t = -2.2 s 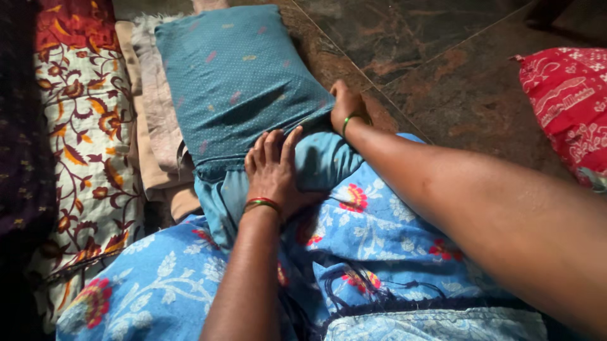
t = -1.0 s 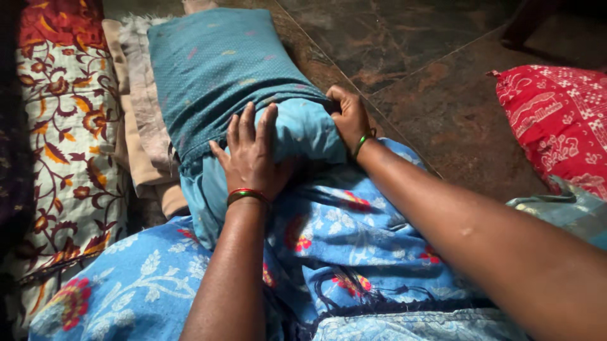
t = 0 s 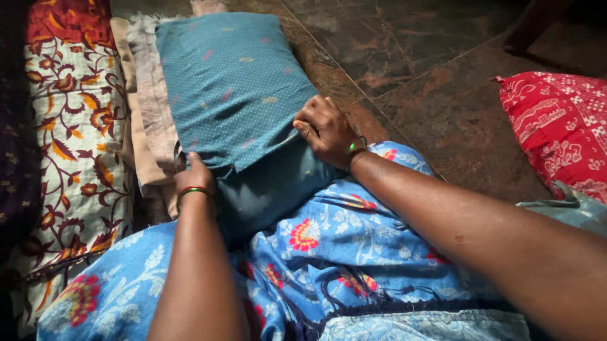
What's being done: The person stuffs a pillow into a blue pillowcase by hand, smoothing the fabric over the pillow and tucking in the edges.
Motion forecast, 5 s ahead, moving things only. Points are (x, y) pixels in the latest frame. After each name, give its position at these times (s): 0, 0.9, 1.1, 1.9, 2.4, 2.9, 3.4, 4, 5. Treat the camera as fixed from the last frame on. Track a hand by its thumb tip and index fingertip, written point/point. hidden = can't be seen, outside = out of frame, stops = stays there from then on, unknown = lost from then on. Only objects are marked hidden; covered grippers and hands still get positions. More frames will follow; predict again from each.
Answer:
blue dotted pillowcase: (232, 90) (230, 64) (230, 63) (240, 70) (235, 58) (235, 38) (245, 42) (248, 41) (253, 43)
light blue pillow: (270, 189) (255, 165) (249, 166) (278, 187) (283, 169) (278, 128) (271, 123) (285, 113) (289, 128)
left hand: (189, 151)/(174, 177) (216, 127)/(209, 115) (203, 124)/(187, 111) (206, 126)/(210, 119) (221, 110)/(218, 105) (253, 120)/(220, 100) (258, 146)/(234, 99) (274, 110)/(246, 94) (258, 128)/(235, 95)
right hand: (296, 125)/(298, 124) (295, 120)/(299, 110) (284, 128)/(287, 111) (214, 147)/(221, 138) (256, 149)/(238, 92) (237, 94)/(217, 66) (279, 95)/(269, 86) (289, 78)/(284, 69) (332, 79)/(322, 62)

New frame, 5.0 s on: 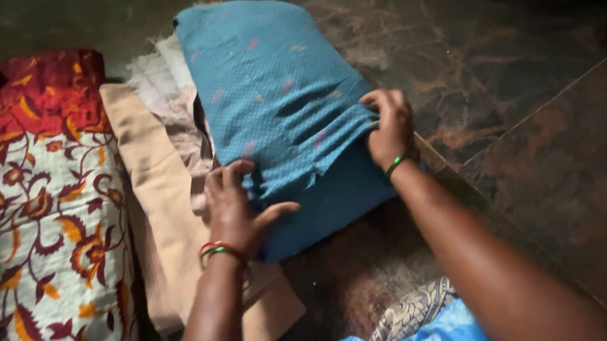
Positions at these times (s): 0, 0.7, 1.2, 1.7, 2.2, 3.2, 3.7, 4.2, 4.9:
blue dotted pillowcase: (270, 90) (270, 83) (244, 72) (243, 86) (246, 95) (286, 101) (284, 96) (283, 90) (279, 114)
light blue pillow: (327, 204) (318, 173) (250, 173) (220, 173) (247, 191) (321, 189) (323, 181) (308, 163) (310, 188)
left hand: (286, 211)/(250, 168) (245, 187)/(191, 169) (266, 188)/(278, 164) (250, 165)/(255, 155) (134, 181)/(136, 183) (252, 174)/(233, 155) (222, 163)/(231, 158) (279, 161)/(266, 144) (279, 210)/(248, 183)
right hand: (379, 125)/(365, 105) (374, 100)/(356, 92) (353, 114)/(345, 95) (314, 150)/(313, 161) (339, 108)/(332, 110) (282, 201)/(269, 160) (299, 241)/(248, 170) (277, 180)/(291, 104) (324, 149)/(308, 147)

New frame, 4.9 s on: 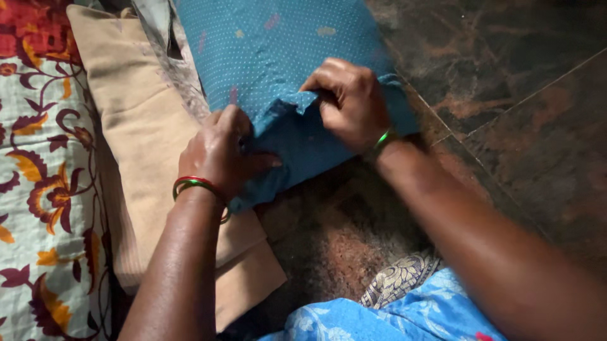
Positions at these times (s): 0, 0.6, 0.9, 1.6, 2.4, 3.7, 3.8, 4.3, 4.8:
blue dotted pillowcase: (283, 52) (284, 62) (271, 70) (272, 51) (261, 63) outside (230, 0) (238, 43) (251, 55)
light blue pillow: (308, 142) (298, 157) (305, 149) (332, 113) (314, 121) (285, 119) (276, 116) (300, 121) (297, 133)
left hand: (272, 163)/(241, 130) (255, 150)/(255, 136) (255, 157)/(238, 169) (333, 156)/(309, 63) (301, 129)/(283, 66) (226, 128)/(216, 90) (213, 102)/(214, 84) (275, 143)/(246, 91) (225, 141)/(233, 113)
right hand: (328, 100)/(311, 95) (295, 153)/(268, 109) (385, 71)/(351, 51) (383, 50)/(378, 38) (370, 75)/(362, 70) (307, 118)/(308, 53) (313, 96)/(313, 60) (338, 82)/(335, 73) (359, 123)/(360, 95)

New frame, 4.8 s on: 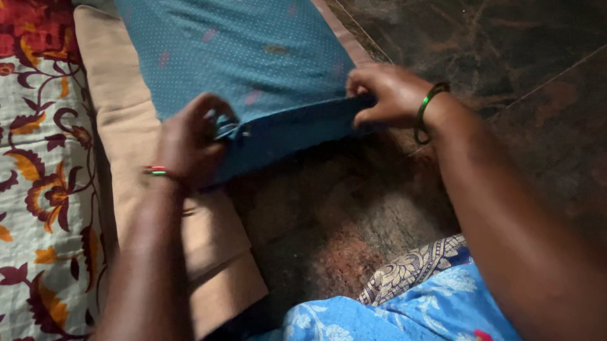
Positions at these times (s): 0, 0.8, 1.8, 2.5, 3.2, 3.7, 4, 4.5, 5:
blue dotted pillowcase: (242, 59) (235, 51) (256, 54) (235, 55) (236, 53) (230, 41) (239, 54) (244, 65) (249, 76)
light blue pillow: (289, 135) (245, 148) (298, 155) (283, 136) (288, 120) (271, 130) (286, 137) (298, 158) hidden
left hand: (217, 144)/(225, 116) (155, 136)/(145, 119) (276, 151)/(239, 115) (242, 141)/(214, 85) (255, 134)/(239, 80) (228, 100)/(223, 83) (204, 129)/(208, 105) (184, 183)/(179, 187) (201, 106)/(135, 105)
right hand: (351, 124)/(352, 97) (301, 138)/(278, 53) (293, 92)/(278, 88) (311, 93)/(311, 84) (338, 92)/(310, 69) (334, 104)/(303, 70) (380, 85)/(369, 64) (397, 116)/(391, 126) (317, 59)/(332, 48)

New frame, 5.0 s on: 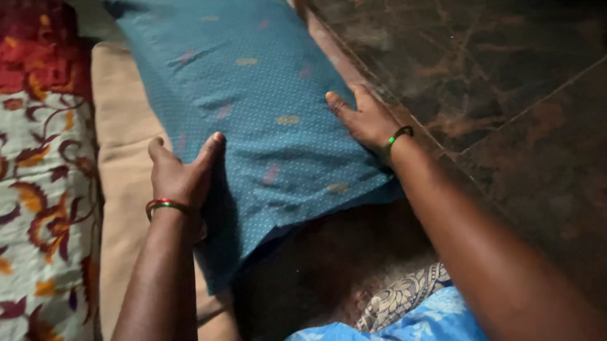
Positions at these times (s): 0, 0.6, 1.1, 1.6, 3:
blue dotted pillowcase: (261, 114) (310, 167) (315, 169) (255, 152) (66, 213)
left hand: (217, 141)/(157, 141) (238, 148)/(239, 157) (249, 146)/(249, 144) (129, 64)/outside (529, 221)/(511, 192)
right hand: (323, 95)/(338, 82) (381, 98)/(390, 102) (390, 98)/(403, 81) (331, 64)/(343, 63) outside

